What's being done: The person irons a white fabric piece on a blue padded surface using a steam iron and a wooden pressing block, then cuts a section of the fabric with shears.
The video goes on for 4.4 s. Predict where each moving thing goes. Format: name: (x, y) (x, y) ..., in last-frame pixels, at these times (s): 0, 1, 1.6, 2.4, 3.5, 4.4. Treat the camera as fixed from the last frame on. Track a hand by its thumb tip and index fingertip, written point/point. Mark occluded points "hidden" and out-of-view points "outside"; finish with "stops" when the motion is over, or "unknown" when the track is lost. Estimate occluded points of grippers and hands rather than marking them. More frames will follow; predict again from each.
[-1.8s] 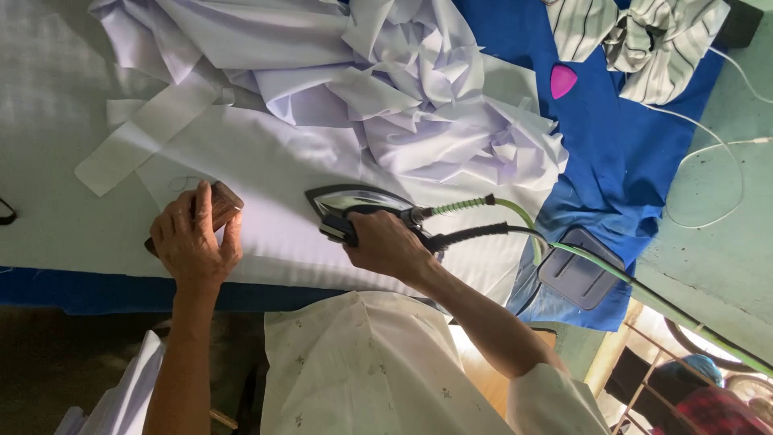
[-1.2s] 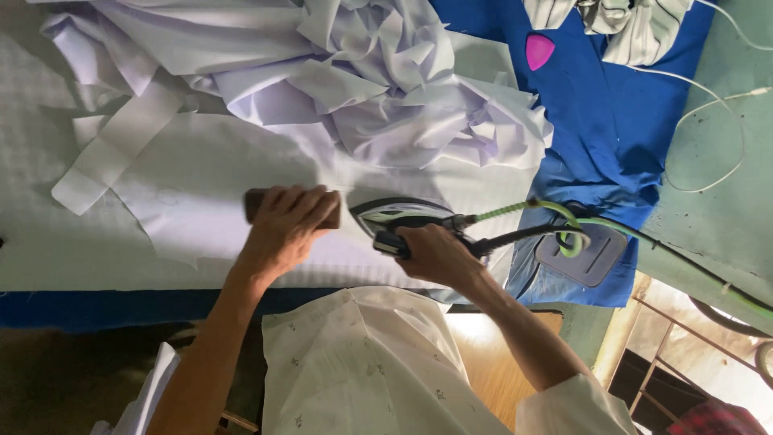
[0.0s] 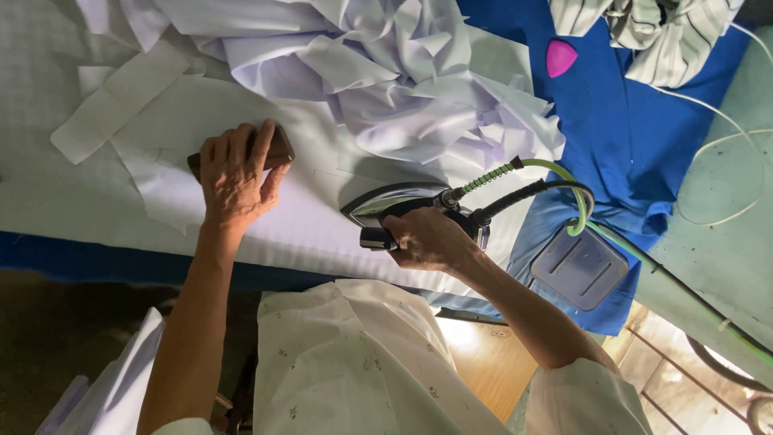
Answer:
wooden pressing block: (240, 155) (237, 156) (189, 146) stops
left hand: (287, 162)/(270, 122) (286, 162)/(266, 124) (239, 148)/(209, 108) (241, 143)/(206, 104) (242, 146)/(211, 108) (240, 143)/(204, 106)
right hand: (397, 244)/(399, 238) (387, 233)/(392, 227) stops

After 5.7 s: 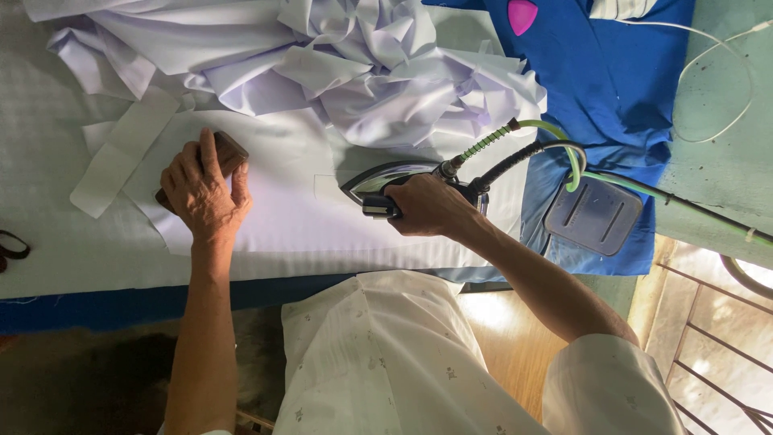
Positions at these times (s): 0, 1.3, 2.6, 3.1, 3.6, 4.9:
steam iron: (406, 191) (414, 202) (430, 201) (463, 202) (504, 189) (521, 188)
wooden pressing block: (203, 173) (201, 172) (239, 179) (327, 193) (398, 195) (441, 195)
left hand: (244, 162)/(205, 130) (248, 162)/(206, 129) (287, 184)/(266, 149) (371, 206)/(373, 175) (437, 206)/(445, 180) (473, 208)/(491, 187)
right hand: (392, 216)/(402, 212) (405, 229)/(413, 224) (425, 229)/(429, 226) (459, 228)/(464, 227) (493, 189)/(506, 193) (512, 166)/(533, 161)

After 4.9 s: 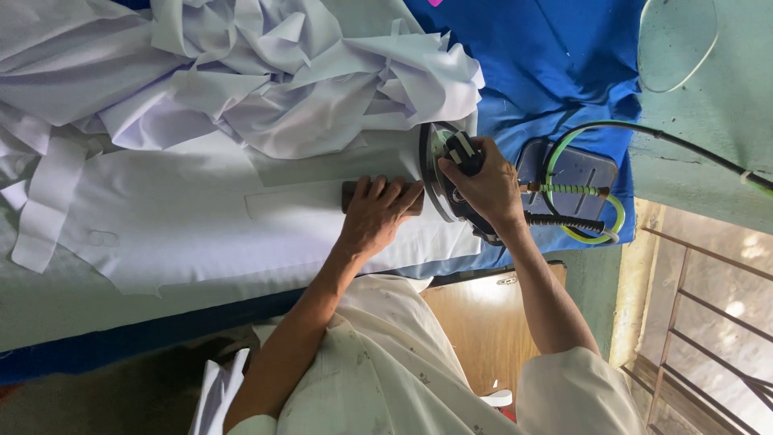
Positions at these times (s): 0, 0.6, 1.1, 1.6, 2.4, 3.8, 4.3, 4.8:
steam iron: (461, 179) (483, 204) (531, 227) (525, 222) stops
wooden pressing block: (382, 197) (124, 220) stops
white interfacing strip: (50, 202) (50, 202) (50, 202) (50, 202) (17, 245) (325, 238) (331, 262) (319, 244)
left hand: (413, 207)/(424, 185) (189, 239)/(152, 208) (50, 289)/(21, 276) (24, 258)/(8, 242) (14, 282)/(9, 283) (281, 238)/(275, 231) (332, 264)/(331, 257) (268, 255)/(268, 260)
right hand: (441, 160)/(468, 148) (472, 188)/(479, 201) (541, 197)/(537, 222) (532, 229)/(525, 231) (324, 320)/(322, 318) (368, 234)/(380, 236) (330, 302)/(342, 243) (375, 235)/(382, 211)

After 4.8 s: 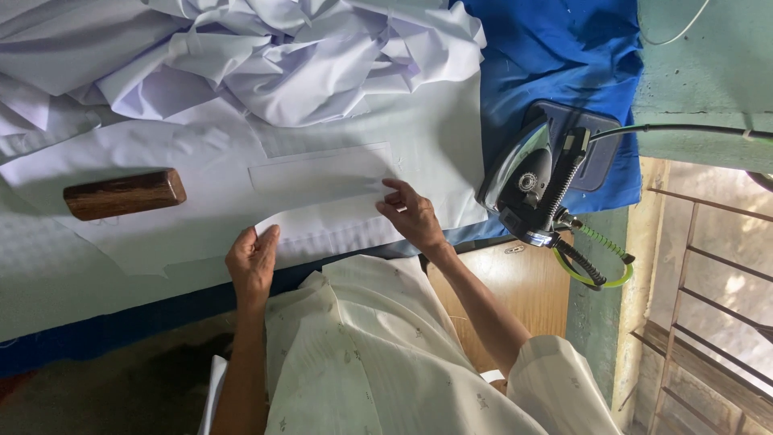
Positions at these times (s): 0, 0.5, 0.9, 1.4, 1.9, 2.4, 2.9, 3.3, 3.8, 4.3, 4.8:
steam iron: (531, 184) (531, 184) (531, 184) (531, 184) (531, 184) (531, 184) (532, 183) (503, 196) (429, 221) stops
left hand: (273, 229)/(274, 234) (281, 222)/(269, 236) (281, 223)/(264, 232) (348, 240)/(351, 217) (349, 237)/(358, 213) (351, 236)/(358, 212) (350, 236)/(359, 212) (351, 235)/(359, 211) (351, 234)/(359, 210) (318, 242)/(318, 220) (300, 246)/(302, 223)
right hand: (379, 205)/(386, 182) (383, 202)/(394, 179) (383, 202)/(398, 183) (379, 200)/(397, 197) (378, 200)/(396, 197) (556, 153)/(564, 145) (558, 135)/(554, 154) (480, 188)/(500, 186) (402, 247)/(409, 232) (408, 246)/(411, 238) (414, 247)/(414, 242)

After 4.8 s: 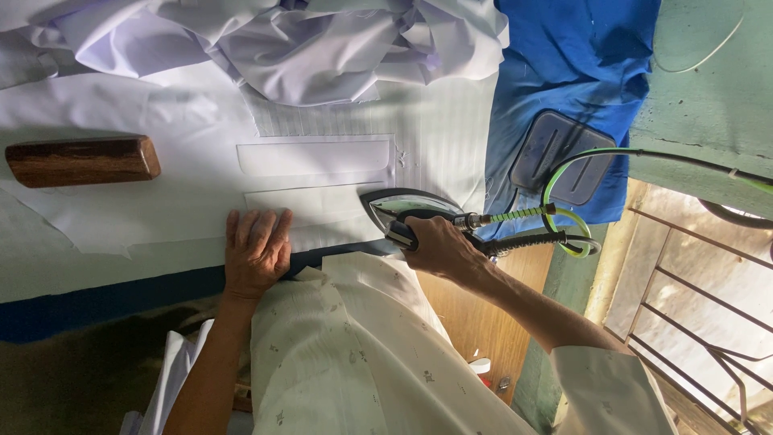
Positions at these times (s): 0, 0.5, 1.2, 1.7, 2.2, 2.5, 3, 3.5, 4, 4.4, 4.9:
steam iron: (423, 224) (422, 222) (423, 221) (433, 237) (434, 251) (494, 265) (434, 259) (366, 235) stops
left hand: (285, 237)/(290, 214) (283, 236)/(289, 213) (283, 235)/(291, 212) (283, 235)/(291, 212) (282, 235)/(291, 213) (282, 234)/(291, 212) (282, 232)/(291, 212) (281, 231)/(289, 212) (255, 237)/(260, 219) (242, 231)/(249, 212) (242, 229)/(248, 211)
right hand: (408, 251)/(408, 244) (407, 251)/(409, 244) (407, 249)/(411, 245) (415, 269)/(418, 266) (418, 282)/(423, 276) (474, 269)/(489, 271) (413, 293)/(418, 280) (344, 264)/(350, 259) stops

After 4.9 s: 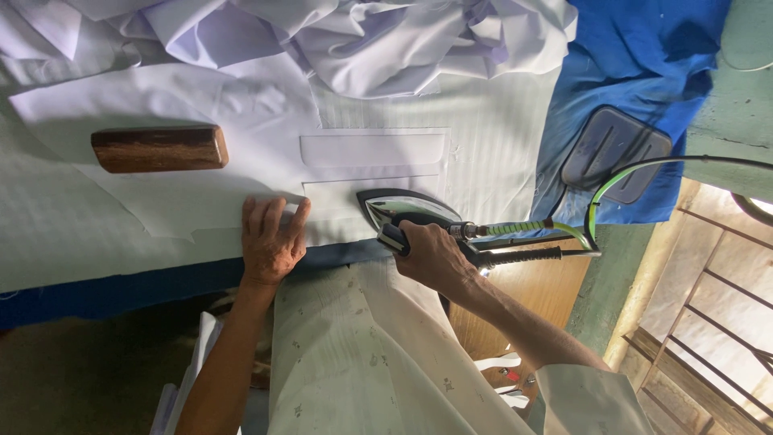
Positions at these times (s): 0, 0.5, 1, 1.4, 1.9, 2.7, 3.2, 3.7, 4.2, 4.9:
steam iron: (415, 225) (418, 225) (380, 230) (376, 227) (378, 224) (378, 224) (378, 224) (342, 210) (337, 206) (340, 203)
left hand: (299, 218)/(307, 201) (297, 218)/(308, 200) (297, 219)/(305, 200) (281, 212)/(302, 199) (277, 191)/(302, 191) (276, 183)/(298, 189) (279, 183)/(297, 191) (214, 169)/(223, 146) (214, 151)/(190, 106) (218, 154)/(190, 105)
right hand: (401, 254)/(404, 251) (402, 254)/(405, 250) (363, 262)/(368, 260) (358, 255)/(363, 256) (358, 258)/(362, 256) (359, 258)/(362, 257) (356, 258)/(361, 257) (313, 248)/(319, 243) (314, 245)/(317, 239) (309, 238)/(315, 232)

